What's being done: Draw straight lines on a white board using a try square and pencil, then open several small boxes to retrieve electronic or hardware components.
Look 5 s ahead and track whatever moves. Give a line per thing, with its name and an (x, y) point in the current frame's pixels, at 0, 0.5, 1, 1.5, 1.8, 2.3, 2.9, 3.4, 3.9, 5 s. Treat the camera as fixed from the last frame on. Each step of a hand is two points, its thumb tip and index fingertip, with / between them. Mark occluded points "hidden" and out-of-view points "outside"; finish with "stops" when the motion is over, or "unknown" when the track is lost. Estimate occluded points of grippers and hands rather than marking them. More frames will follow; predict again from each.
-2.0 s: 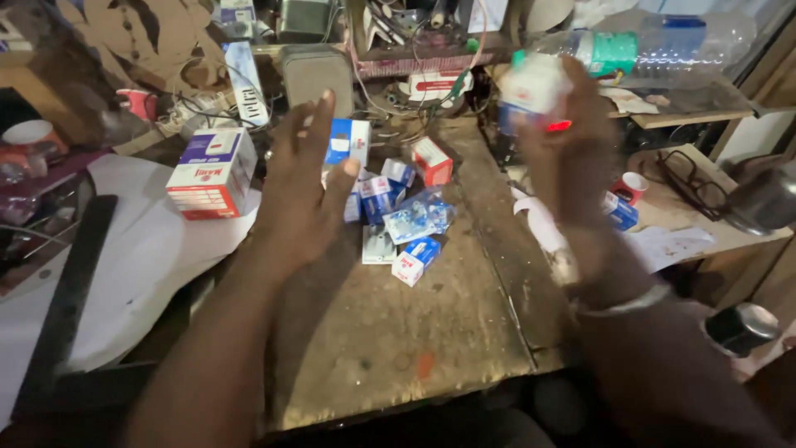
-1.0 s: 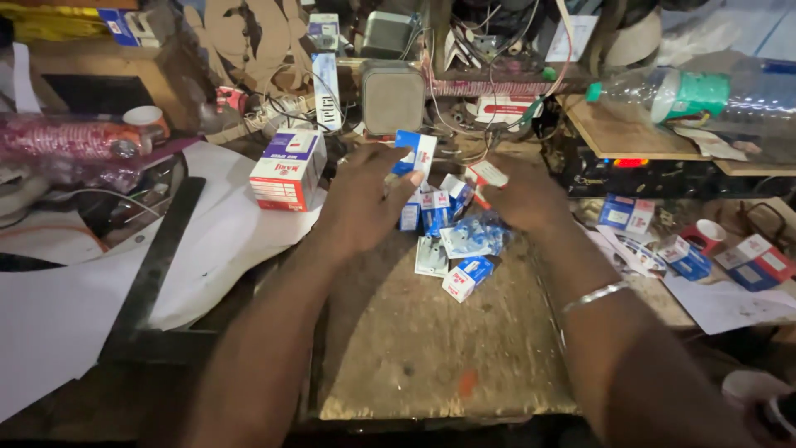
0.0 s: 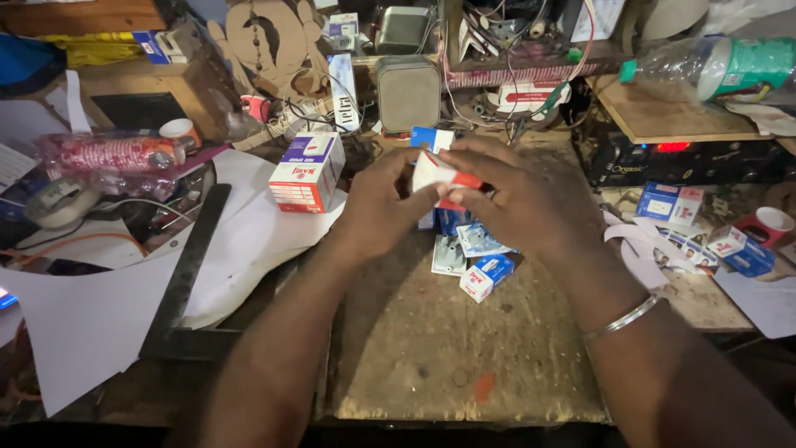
red and white small box: (445, 179) (450, 182) (451, 187) (451, 190) (455, 190) (455, 191) (498, 178) hidden hidden (487, 175)
white component in blue-printed plastic bag: hidden hidden hidden hidden (417, 202) (406, 192) (417, 171) (427, 202) (437, 202) (407, 235)
white component in blue-printed plastic bag: (481, 240) (481, 240) (481, 240) (481, 240) (481, 240) (481, 240) (481, 240) (452, 288) (453, 306) (453, 306)
left hand: (447, 194)/(436, 154) (429, 185)/(431, 159) (427, 183)/(432, 169) (419, 179)/(408, 163) (430, 209)/(429, 180) (433, 201)/(432, 190) (389, 152)/(400, 157) (407, 166)/(419, 181) (407, 160)/(428, 188) (381, 204)/(395, 201)
right hand: (452, 205)/(444, 152) (455, 209)/(441, 152) (465, 208)/(445, 157) (460, 215)/(448, 162) (466, 209)/(452, 162) (461, 214)/(448, 163) (518, 206)/(517, 165) (450, 218)/(429, 175) (465, 177)/(464, 182) (494, 207)/(487, 158)

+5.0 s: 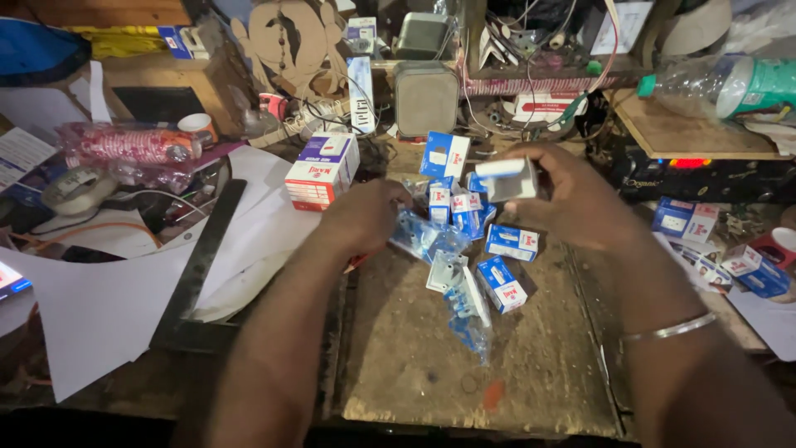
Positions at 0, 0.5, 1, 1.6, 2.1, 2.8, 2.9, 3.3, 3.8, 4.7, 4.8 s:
red and white small box: (507, 179) (469, 184) (460, 203) (458, 204) (467, 203) (610, 248) (630, 254) (708, 278) stops
white component in blue-printed plastic bag: (423, 236) (440, 242) stops
small blue and white box: (511, 243) (511, 243) (511, 243) (511, 243) (511, 243) (511, 243) (511, 243) (509, 213) (471, 192) (486, 196) (481, 200)
left hand: (396, 205)/(409, 203) (445, 174)/(438, 163) (445, 171)/(438, 149) (443, 176)/(449, 172) (449, 176)/(448, 173) (462, 211)/(453, 191) (462, 217)/(457, 199) (460, 207)/(459, 190) (460, 189)/(466, 169) (454, 195)/(468, 181) (455, 202)/(466, 187)
right hand: (510, 212)/(505, 163) (471, 210)/(493, 139) (457, 208)/(459, 166) (454, 205)/(456, 162) (464, 199)/(462, 164) (678, 235)/(698, 196) (618, 227)/(630, 187) (530, 229)/(515, 187) (487, 209)/(471, 178) (478, 223)/(475, 175) (478, 225)/(467, 177)

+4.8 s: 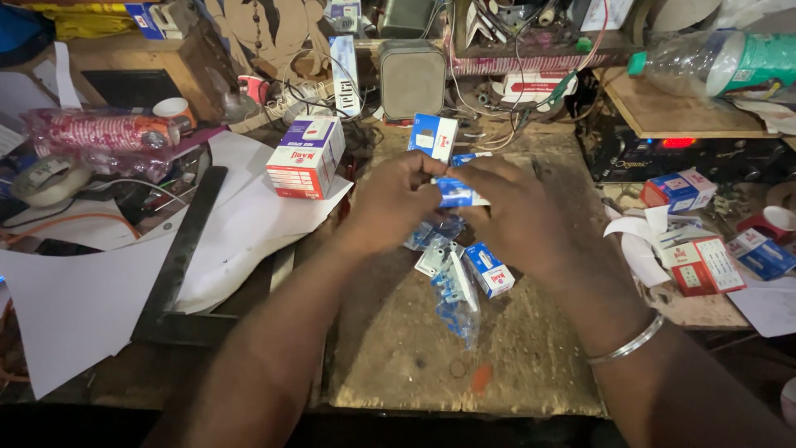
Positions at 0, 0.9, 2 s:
left hand: (441, 191)/(453, 175) (447, 187)/(444, 173) (439, 196)/(436, 184)
right hand: (464, 215)/(453, 166) (462, 214)/(457, 178) (472, 199)/(479, 170)

